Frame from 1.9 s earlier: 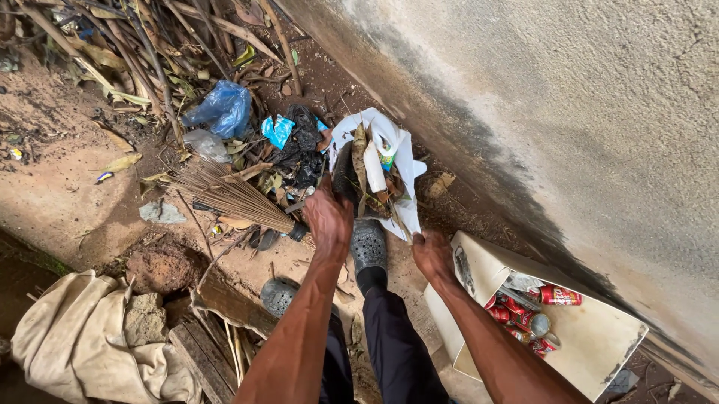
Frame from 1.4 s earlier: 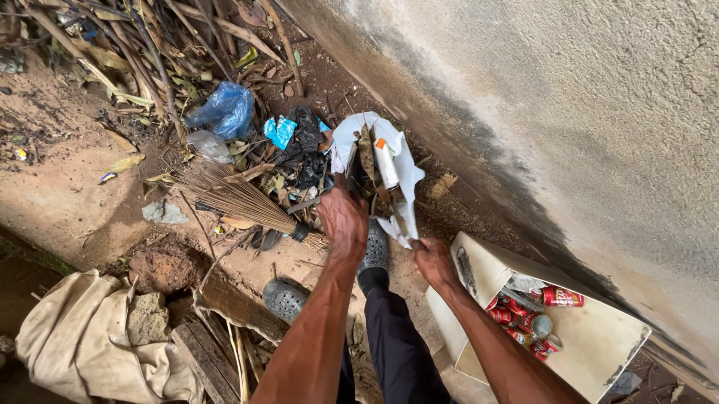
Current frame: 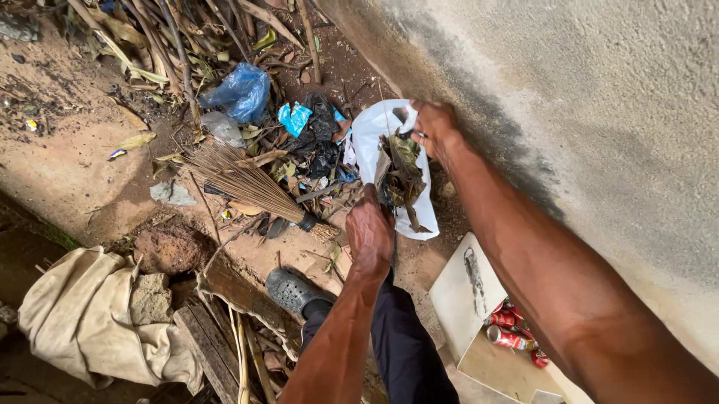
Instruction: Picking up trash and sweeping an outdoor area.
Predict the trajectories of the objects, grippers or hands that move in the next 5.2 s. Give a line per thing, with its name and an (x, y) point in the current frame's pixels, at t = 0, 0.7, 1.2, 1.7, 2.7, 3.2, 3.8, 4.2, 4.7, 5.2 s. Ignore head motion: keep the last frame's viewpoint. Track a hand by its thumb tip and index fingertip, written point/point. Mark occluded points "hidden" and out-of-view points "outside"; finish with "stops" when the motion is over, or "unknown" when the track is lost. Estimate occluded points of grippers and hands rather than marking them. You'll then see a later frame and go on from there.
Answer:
dark textured square mat piece: (382, 180) (390, 177) (377, 181) (364, 195) (339, 212) (326, 222) (284, 225) (211, 263) (216, 296) (219, 317)
straw hand broom: (256, 189) (256, 189) (256, 189) (256, 189) (256, 189) (256, 189) (256, 189) (256, 189) (253, 195) (252, 211)
thin broom straw: hidden hidden (417, 153) (464, 137) (442, 97) (459, 89) (451, 112) stops
left hand: (374, 201)/(387, 217) (379, 208)/(372, 192) (369, 208)/(365, 193) (343, 227)/(347, 216) (315, 246)/(323, 240) (303, 261)/(291, 244) (264, 267)/(257, 247) (198, 304)/(191, 285) (207, 327)/(195, 333) (213, 351)/(202, 356)
right hand: (414, 102)/(410, 104) (392, 129)/(396, 132) (426, 145)/(423, 143) (482, 133)/(479, 135) (437, 105)/(431, 104) (432, 101)/(439, 95) (418, 151)/(420, 145) (357, 223)/(355, 216) (302, 244)/(309, 219) (302, 266)/(311, 250)

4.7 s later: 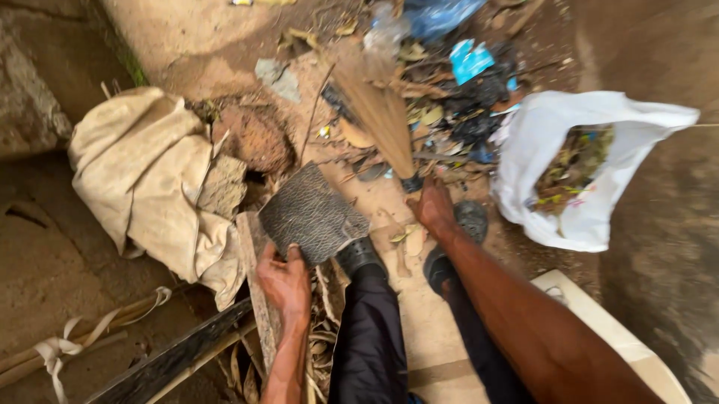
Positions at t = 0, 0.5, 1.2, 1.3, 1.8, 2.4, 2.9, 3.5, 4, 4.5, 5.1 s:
dark textured square mat piece: (312, 215) (307, 240) (275, 196) (261, 157) (266, 49) (292, 93) (294, 123) (298, 170) (331, 179) (340, 189) (327, 201)
straw hand broom: (384, 121) (389, 139) (448, 237) (492, 203) (447, 121) (378, 121) (345, 142) (338, 182) (462, 128) (391, 174) (365, 218)
blue plastic bag: (440, 16) (440, 16) (440, 16) (440, 16) (440, 16) (427, 2) (357, 23) (262, 80) (204, 110) (172, 96) (172, 96)
turquoise wrapper: (470, 61) (470, 61) (470, 61) (470, 61) (470, 61) (432, 65) (389, 67) (297, 51) (255, 71) stops
blue and white sachet: hidden hidden hidden hidden hidden (473, 71) (440, 68) (440, 68) (417, 84) (397, 97) (336, 115)
crumpled black plastic bag: (481, 103) (481, 103) (481, 103) (481, 103) (481, 103) (448, 104) (422, 96) (379, 92) (387, 86) (351, 129) (344, 139)
clear crumpled plastic: (384, 36) (384, 36) (384, 36) (384, 36) (384, 36) (373, 43) (346, 51) (277, 139) (318, 157) (321, 169) (304, 177)
left hand: (295, 246)/(269, 244) (292, 276)/(268, 274) (254, 242)/(242, 235) (241, 199)/(209, 187) (233, 66)/(225, 46) (260, 121)/(261, 103) (277, 167)/(263, 155) (306, 196)/(290, 199) (333, 206)/(315, 209) (341, 224)/(320, 223) (333, 222)/(315, 228)
right hand: (407, 201)/(427, 178) (410, 225)/(424, 212) (504, 355)/(493, 328) (539, 294)/(514, 305) (429, 167)/(442, 150) (358, 161)/(378, 143) (340, 193)/(364, 168) (360, 246)/(380, 216) (486, 195)/(508, 165) (389, 220)/(406, 195) (412, 291)/(419, 245)

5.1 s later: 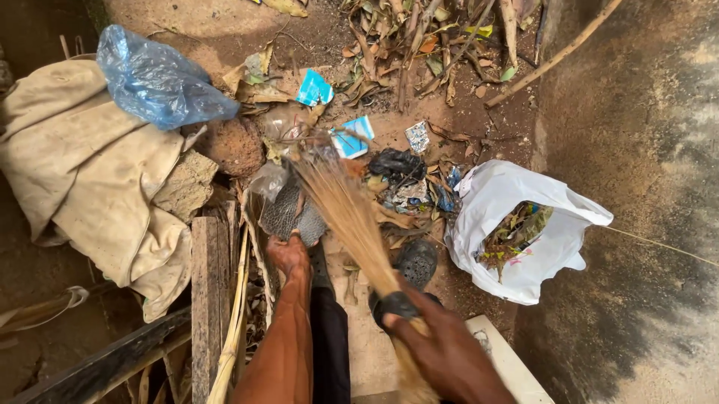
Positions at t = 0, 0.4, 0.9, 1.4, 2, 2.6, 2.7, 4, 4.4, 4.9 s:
dark textured square mat piece: (292, 211) (299, 203) (281, 221) (260, 212) (319, 208) (451, 285) (461, 288) (522, 244) (528, 242) (561, 275)
straw hand broom: (362, 241) (393, 185) (346, 235) (362, 247) (437, 263) (575, 349) (595, 356) (541, 299) (562, 307) (592, 374)
blue and white sachet: (352, 137) (361, 129) (321, 165) (339, 117) (589, 48) outside outside hidden hidden hidden
crumpled black plastic bag: (341, 159) (335, 165) (278, 201) (266, 178) (496, 151) outside outside (662, 297) (689, 303) outside
clear crumpled plastic: (268, 181) (286, 173) (264, 205) (240, 190) (300, 165) (458, 254) (473, 261) hidden hidden hidden
left hand: (294, 233)/(272, 236) (294, 222)/(273, 223) (289, 232)/(271, 243) (268, 231)/(242, 246) (331, 235)/(302, 253) (455, 309)/(419, 335) (467, 312)/(437, 336) (496, 275)/(499, 266) (512, 272)/(504, 237) (534, 297)/(548, 268)
right hand: (391, 319)/(398, 275) (400, 231)/(401, 219) (363, 306)/(368, 266) (406, 403)/(420, 308) outside outside outside outside/(596, 379) outside/(622, 387) outside

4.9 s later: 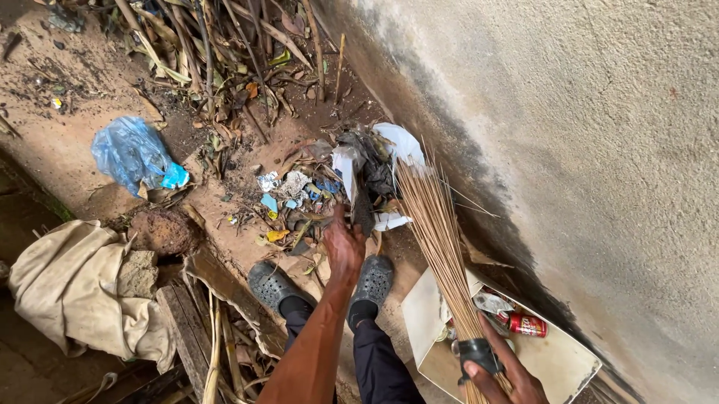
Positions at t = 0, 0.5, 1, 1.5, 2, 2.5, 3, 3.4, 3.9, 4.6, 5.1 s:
dark textured square mat piece: (361, 204) (362, 195) (361, 206) (362, 206) (358, 207) (361, 211) (354, 216) (360, 211) (370, 199) (388, 204) (380, 175)
straw hand broom: (444, 256) (318, 170) (257, 131) (247, 142) stops
clear crumpled plastic: hidden hidden hidden hidden hidden (390, 176) (363, 172) (353, 177) (362, 176) (332, 170) (313, 183)
left hand: (351, 229)/(349, 205) (352, 229)/(345, 207) (358, 233)/(353, 213) (350, 240)/(354, 218) (349, 237)/(350, 215) (344, 241)/(347, 221) (341, 248)/(335, 228) (358, 237)/(352, 218) (359, 236)/(358, 217) (377, 247)/(381, 222) (368, 200)/(375, 194)
right hand: (473, 360)/(484, 313) (332, 235)/(347, 196) (363, 159)/(362, 149) (401, 129)/(403, 113) (363, 144)/(377, 133) (394, 168)/(399, 166) (410, 192)/(413, 188) (390, 195)/(395, 192) (409, 147)/(415, 149) (410, 128)/(406, 130) (405, 135)/(396, 132)

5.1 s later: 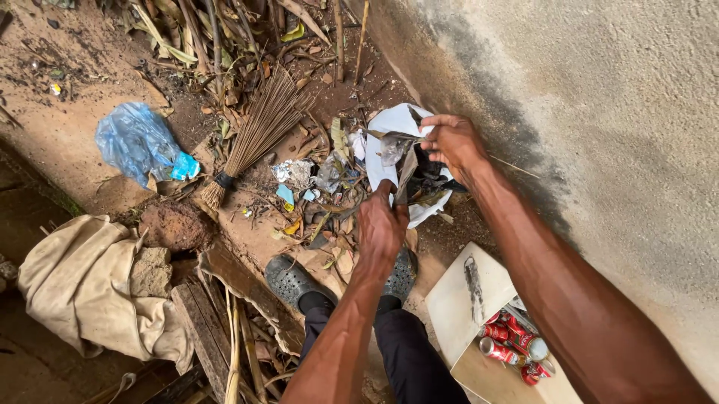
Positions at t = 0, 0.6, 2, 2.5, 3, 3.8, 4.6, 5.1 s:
white plastic bag: (404, 159) (407, 158) (421, 171) (418, 170) (434, 182) (438, 201) (425, 201) (426, 197)
dark textured square mat piece: (406, 177) (393, 163) (338, 198) (303, 254) (283, 270) (297, 261) (295, 254) (303, 253)
blue and white sachet: (423, 166) (423, 166) (423, 166) (423, 166) (449, 163) (456, 191) (437, 185) hidden
crumpled black plastic bag: (425, 168) (425, 168) (425, 168) (425, 168) (426, 177) (429, 202) (425, 212) (420, 202)
left hand: (392, 205)/(399, 198) (375, 176)/(385, 171) (320, 235)/(308, 212) (283, 295)/(272, 277) (261, 315)/(227, 297) (275, 306)/(241, 288) (274, 297)/(243, 279) (281, 294)/(251, 276)
right hand: (433, 130)/(422, 126) (445, 127)/(439, 112) (473, 218)/(459, 231) (471, 190)/(466, 192) (493, 226)/(488, 227) (441, 222)/(437, 228) (460, 167)/(456, 173) (449, 171)/(445, 173)

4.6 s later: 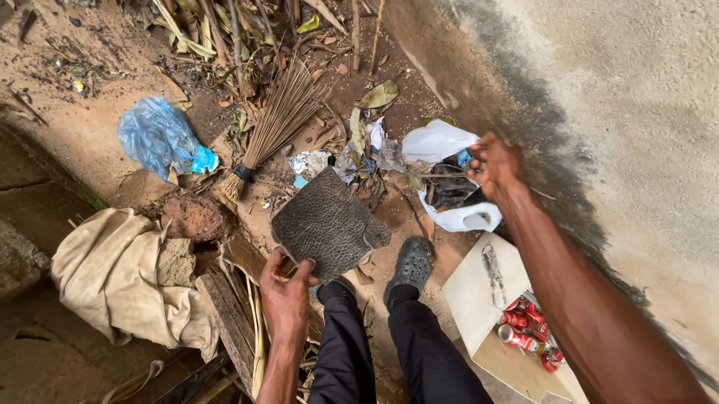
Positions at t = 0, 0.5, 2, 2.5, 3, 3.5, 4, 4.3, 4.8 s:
dark textured square mat piece: (327, 226) (334, 225) (333, 224) (336, 228) (335, 230) (335, 233) (334, 235) (329, 239) (315, 245)
left hand: (309, 265)/(277, 251) (316, 262)/(284, 248) (314, 259)/(282, 247) (318, 263)/(287, 250) (316, 264)/(284, 252) (318, 267)/(286, 255) (315, 273)/(284, 258) (312, 277)/(280, 262) (297, 284)/(267, 271)
right hand: (484, 141)/(481, 147) (473, 146)/(469, 148) (472, 160)/(478, 153) (468, 163)/(476, 147) (476, 175)/(480, 168) (472, 159)/(486, 138) (440, 134)/(437, 128) (410, 134)/(405, 126) (395, 157)/(404, 166)

